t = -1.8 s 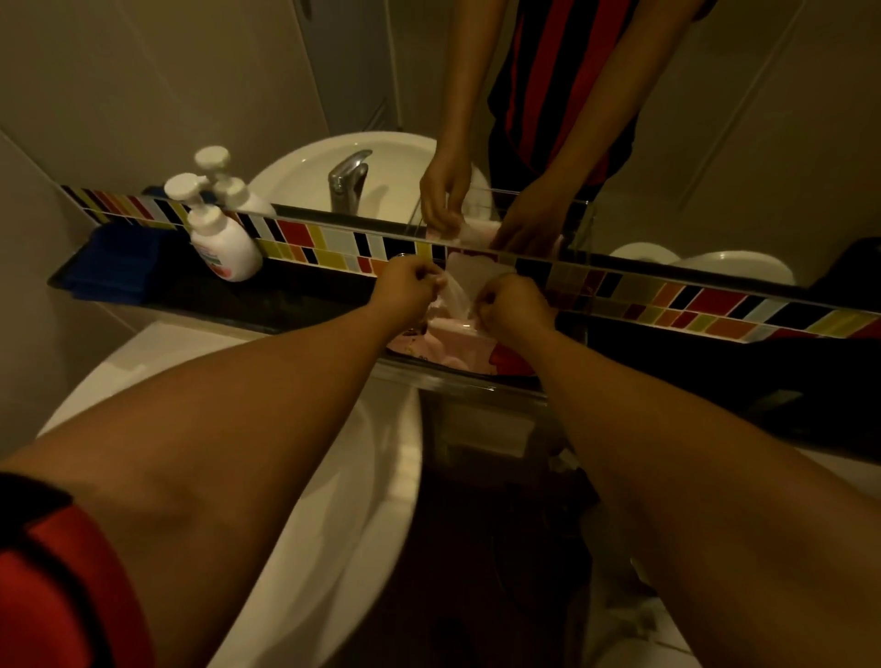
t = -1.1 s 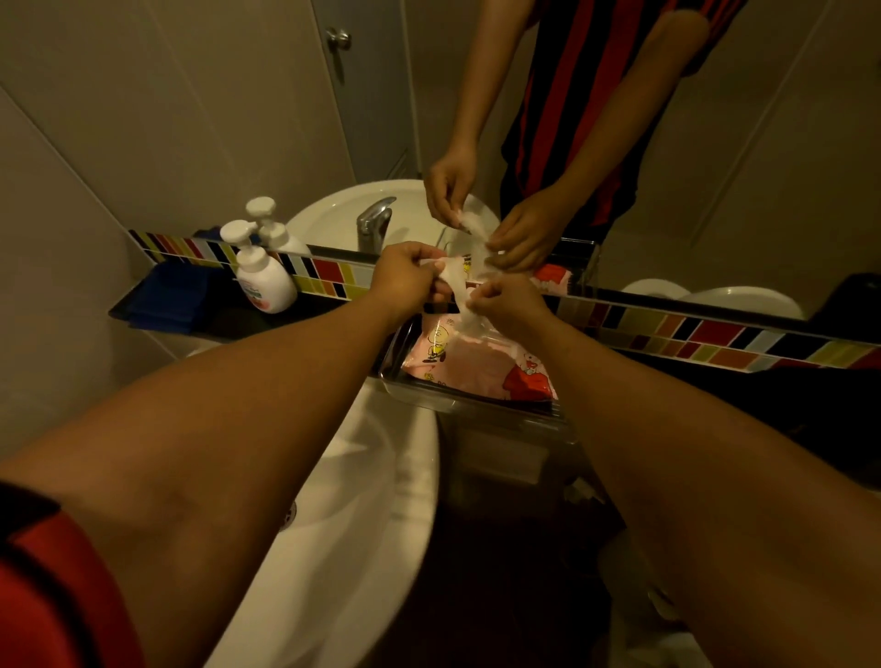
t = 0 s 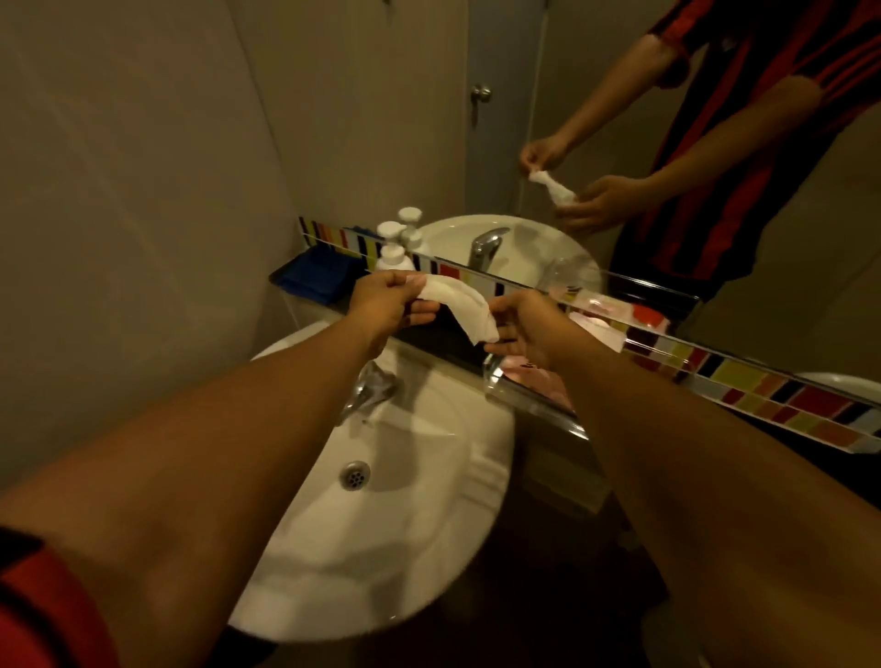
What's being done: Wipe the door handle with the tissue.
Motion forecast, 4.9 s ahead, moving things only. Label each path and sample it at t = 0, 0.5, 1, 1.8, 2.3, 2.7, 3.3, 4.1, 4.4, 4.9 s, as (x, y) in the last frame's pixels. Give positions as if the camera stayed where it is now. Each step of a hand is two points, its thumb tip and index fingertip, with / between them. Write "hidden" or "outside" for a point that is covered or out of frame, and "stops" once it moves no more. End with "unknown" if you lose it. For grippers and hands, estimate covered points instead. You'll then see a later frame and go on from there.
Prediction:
white tissue: (463, 303) (53, 399) outside outside outside outside outside outside outside outside
left hand: (420, 284)/(422, 285) outside outside outside outside outside outside outside outside outside
right hand: (491, 310)/(479, 310) (114, 368)/(141, 364) outside outside outside outside outside outside outside outside

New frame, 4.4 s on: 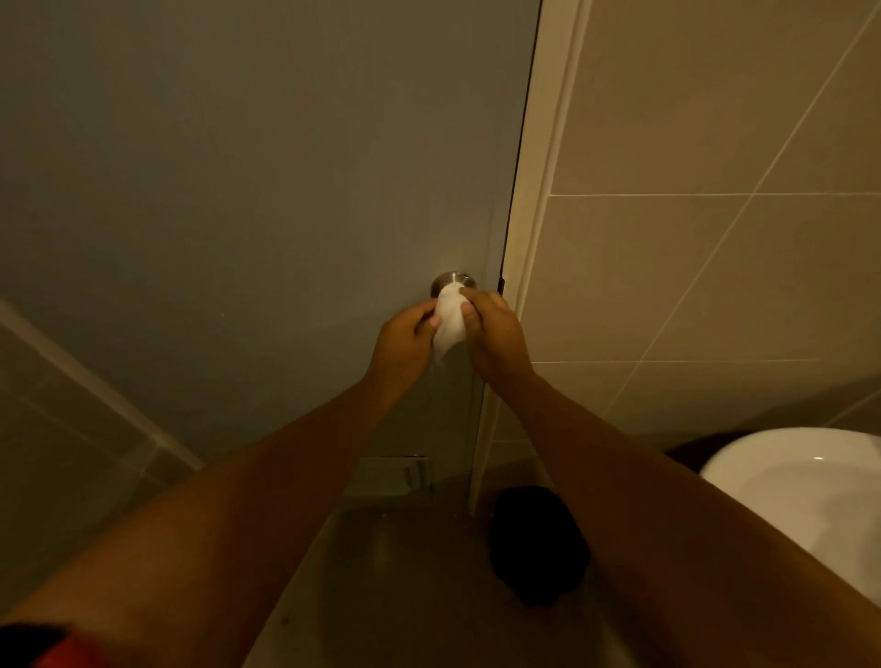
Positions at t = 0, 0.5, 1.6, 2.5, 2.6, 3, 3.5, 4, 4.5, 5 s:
white tissue: (450, 318) (454, 314) (459, 315) (456, 312) (453, 316) (446, 311) (439, 306) stops
left hand: (436, 317)/(437, 307) (439, 315)/(438, 304) (452, 315)/(446, 291) (441, 311)/(442, 293) (434, 303)/(439, 295) (407, 279)/(404, 241) (381, 277)/(421, 227) stops
right hand: (469, 302)/(463, 291) (464, 317)/(467, 301) (462, 321)/(466, 295) (462, 318)/(468, 297) (465, 308)/(470, 296) (434, 314)/(463, 288) stops

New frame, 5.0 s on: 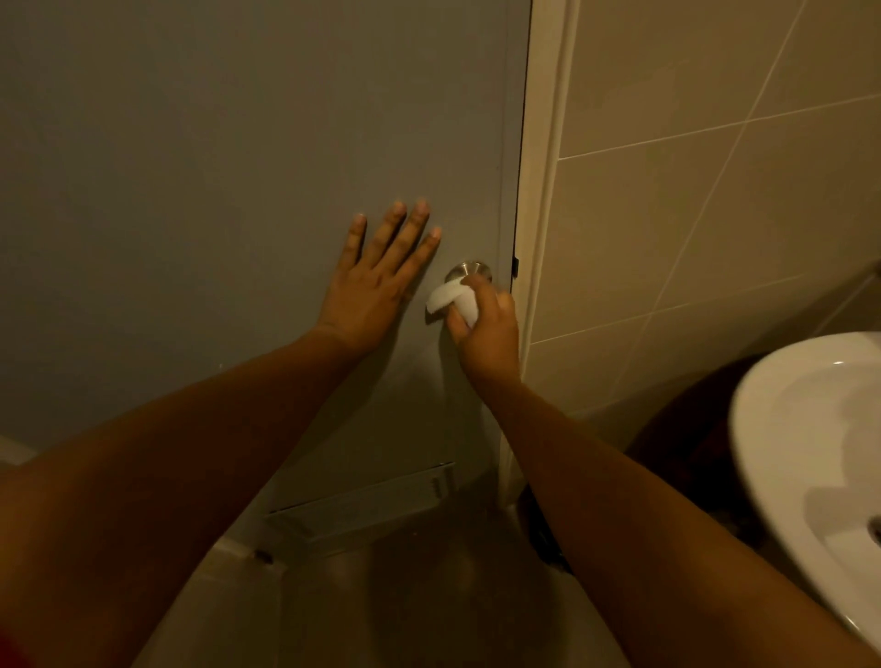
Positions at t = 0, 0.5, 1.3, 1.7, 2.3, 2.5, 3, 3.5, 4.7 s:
white tissue: (454, 299) (466, 293) (450, 304) (483, 303) (477, 291) (485, 288) (478, 285) (482, 287) (490, 293)
left hand: (393, 282)/(430, 221) (391, 287)/(428, 221) (389, 286)/(429, 223) (467, 294)/(462, 281) (503, 288)/(462, 277) (509, 294)/(483, 278) (495, 297)/(466, 276) (496, 288)/(482, 281) (513, 306)/(484, 283)
right hand: (452, 306)/(466, 280) (455, 321)/(452, 286) (451, 315)/(457, 282) (501, 321)/(490, 285) (550, 222)/(549, 144) (568, 218)/(551, 146) (570, 219)/(548, 149) (571, 215)/(545, 149) (583, 230)/(539, 170)

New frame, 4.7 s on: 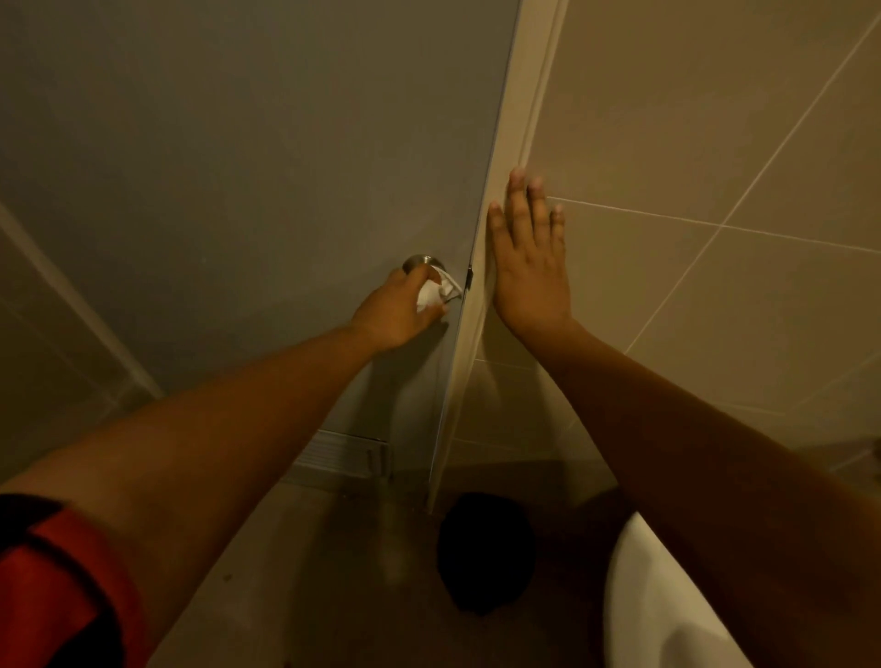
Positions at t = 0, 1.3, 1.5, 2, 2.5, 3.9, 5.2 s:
white tissue: (435, 291) (418, 292) (419, 291) (417, 291) (420, 291) (418, 292) (415, 308)
left hand: (448, 309)/(436, 280) (399, 304)/(412, 278) (407, 292)/(411, 278) (412, 305)/(419, 270) (411, 300)/(421, 272) (407, 317)/(410, 283) (400, 307)/(396, 295)
right hand: (527, 265)/(500, 195) (444, 303)/(446, 289) (426, 301)/(440, 288) (415, 307)/(433, 284) (414, 308)/(430, 284) (416, 301)/(425, 280) (437, 306)/(440, 311)

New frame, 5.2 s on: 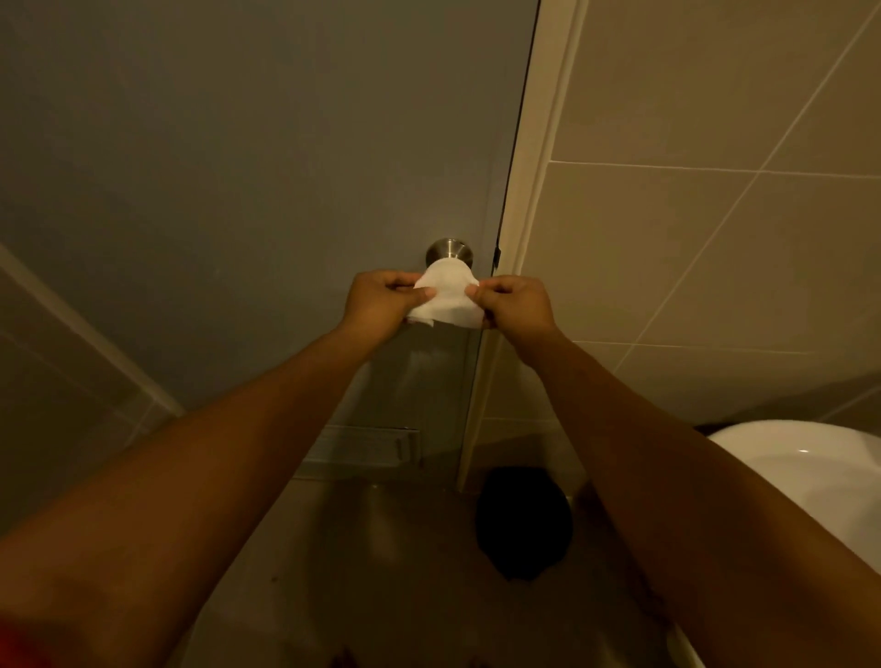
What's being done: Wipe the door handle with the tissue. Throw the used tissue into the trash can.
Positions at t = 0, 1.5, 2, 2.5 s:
white tissue: (447, 295) (558, 453) (533, 504) (521, 513)
left hand: (433, 296)/(425, 284) (544, 440)/(536, 435) (516, 496)/(510, 496) (508, 499)/(502, 501)
right hand: (470, 290)/(472, 294) (586, 463)/(584, 456) (552, 510)/(553, 506) (549, 508)/(545, 505)

